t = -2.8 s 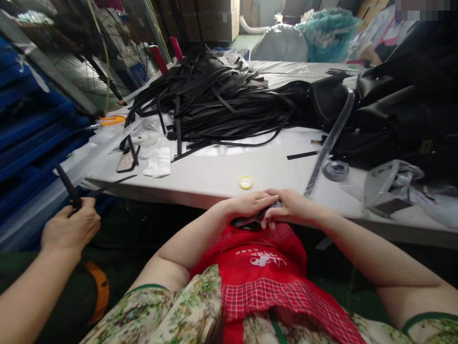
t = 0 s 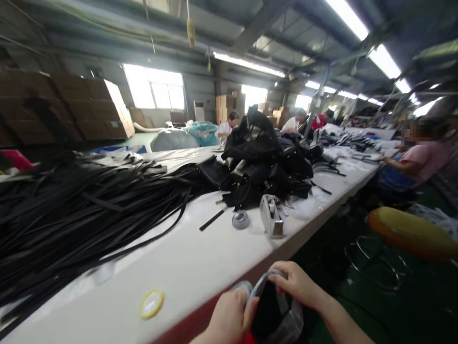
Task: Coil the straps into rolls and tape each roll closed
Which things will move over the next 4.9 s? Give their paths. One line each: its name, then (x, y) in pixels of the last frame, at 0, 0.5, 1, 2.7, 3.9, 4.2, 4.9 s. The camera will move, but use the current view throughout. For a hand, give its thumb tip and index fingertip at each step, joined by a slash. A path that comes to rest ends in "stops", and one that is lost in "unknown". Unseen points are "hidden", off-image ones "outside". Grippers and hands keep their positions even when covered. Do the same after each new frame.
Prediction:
black strap in clear sleeve: (263, 291) (250, 274) (242, 297) outside outside outside outside
left hand: (257, 302)/(250, 313) (256, 276)/(248, 286) (235, 266)/(249, 296) (251, 330)/outside (249, 333)/outside outside outside
right hand: (272, 283)/(270, 284) (258, 299)/(257, 316) (254, 285)/(245, 297) (298, 224)/(296, 223) outside (245, 329)/(249, 324) (248, 332)/outside

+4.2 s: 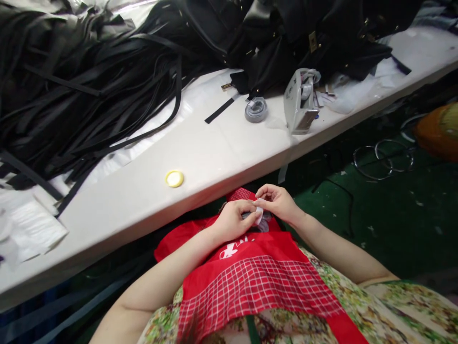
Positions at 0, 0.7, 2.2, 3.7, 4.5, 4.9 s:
black strap in clear sleeve: (259, 218) (262, 217) (256, 190) (255, 171) (272, 100) (273, 102)
single black strap: (156, 129) (156, 129) (156, 129) (156, 129) (156, 129) (164, 122)
left hand: (262, 214)/(259, 224) (262, 217)/(262, 221) (260, 189)/(256, 186) (254, 169)/(256, 169) (214, 175)/(212, 164) (148, 138)/(142, 134)
right hand: (254, 200)/(257, 197) (257, 202)/(258, 208) unknown

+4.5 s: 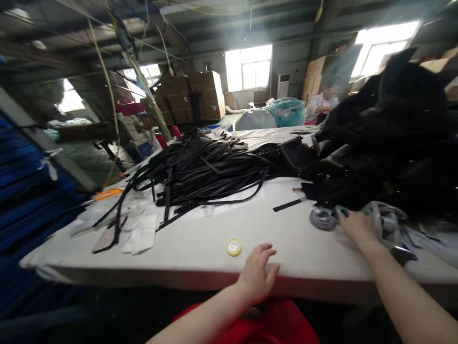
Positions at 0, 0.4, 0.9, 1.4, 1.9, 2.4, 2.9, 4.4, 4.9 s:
single black strap: (245, 199) (246, 198) (246, 198) (290, 198) (276, 204) stops
translucent plastic sleeves: hidden hidden hidden hidden (212, 195) (212, 195) (216, 200) (236, 254) (288, 307)
left hand: (275, 264)/(276, 252) (232, 204)/(229, 200) (234, 208)/(231, 208) (195, 221)/(195, 221) (237, 265)/(238, 247) (226, 246)/(228, 231) (185, 220)/(189, 222) (204, 200)/(200, 206) (292, 273)/(284, 263)
right hand: (339, 213)/(343, 213) (304, 270)/(302, 262) (275, 242)/(273, 243) (274, 206)/(282, 199) (252, 241)/(252, 239) (252, 243)/(252, 240) (249, 240)/(250, 239) outside unknown

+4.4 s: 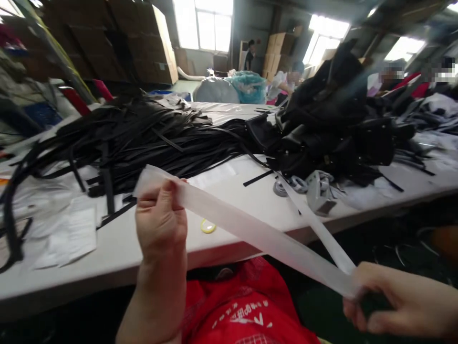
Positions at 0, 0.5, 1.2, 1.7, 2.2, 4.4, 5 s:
translucent plastic sleeves: (258, 234) (289, 267) (291, 296) (293, 291) (284, 284) (98, 266) (98, 319)
pair of black straps: hidden hidden hidden hidden hidden (177, 167) (144, 128)
left hand: (175, 179)/(168, 189) (268, 236)/(260, 229) (267, 241)/(259, 242) (263, 237)/(261, 242) (261, 236)/(263, 237) (164, 270)/(178, 286) (182, 262)/(193, 279)

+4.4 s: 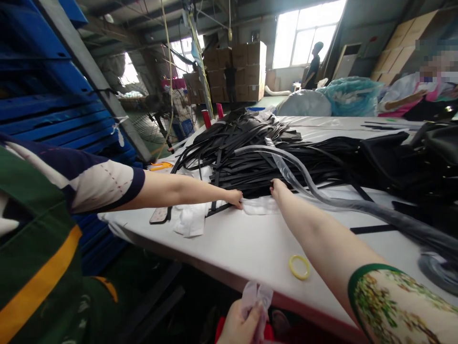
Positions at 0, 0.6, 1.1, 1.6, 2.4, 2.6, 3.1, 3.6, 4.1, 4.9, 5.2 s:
translucent plastic sleeves: (258, 301) outside outside outside outside outside outside outside outside hidden hidden
pair of black straps: (272, 183) (300, 154) outside outside outside outside outside outside outside hidden hidden
left hand: (260, 301)/(265, 326) (293, 317)/outside outside outside outside outside outside outside outside unknown
right hand: (268, 172)/(268, 174) (316, 132)/(296, 146) outside outside outside outside outside outside outside unknown

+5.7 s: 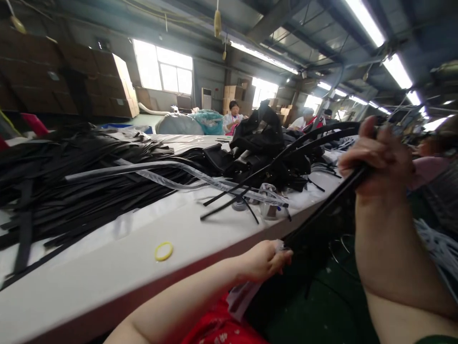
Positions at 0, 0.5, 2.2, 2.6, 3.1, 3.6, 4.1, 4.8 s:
translucent plastic sleeves: (245, 291) (282, 273) (298, 252) (293, 257) (286, 264) (291, 261) (299, 231) (306, 213)
pair of black straps: (347, 186) (344, 217) (314, 228) (315, 216) (323, 204) (337, 209) (338, 170) (335, 162)
left hand: (295, 251)/(289, 267) (332, 244)/(322, 258) (310, 243)/(306, 262) unknown
right hand: (373, 134)/(358, 127) (367, 178)/(355, 185) (310, 213)/(305, 220) (313, 207)/(308, 215) (315, 202)/(309, 210) (356, 171)/(346, 183) (342, 138)/(335, 154) (359, 102)/(338, 133)

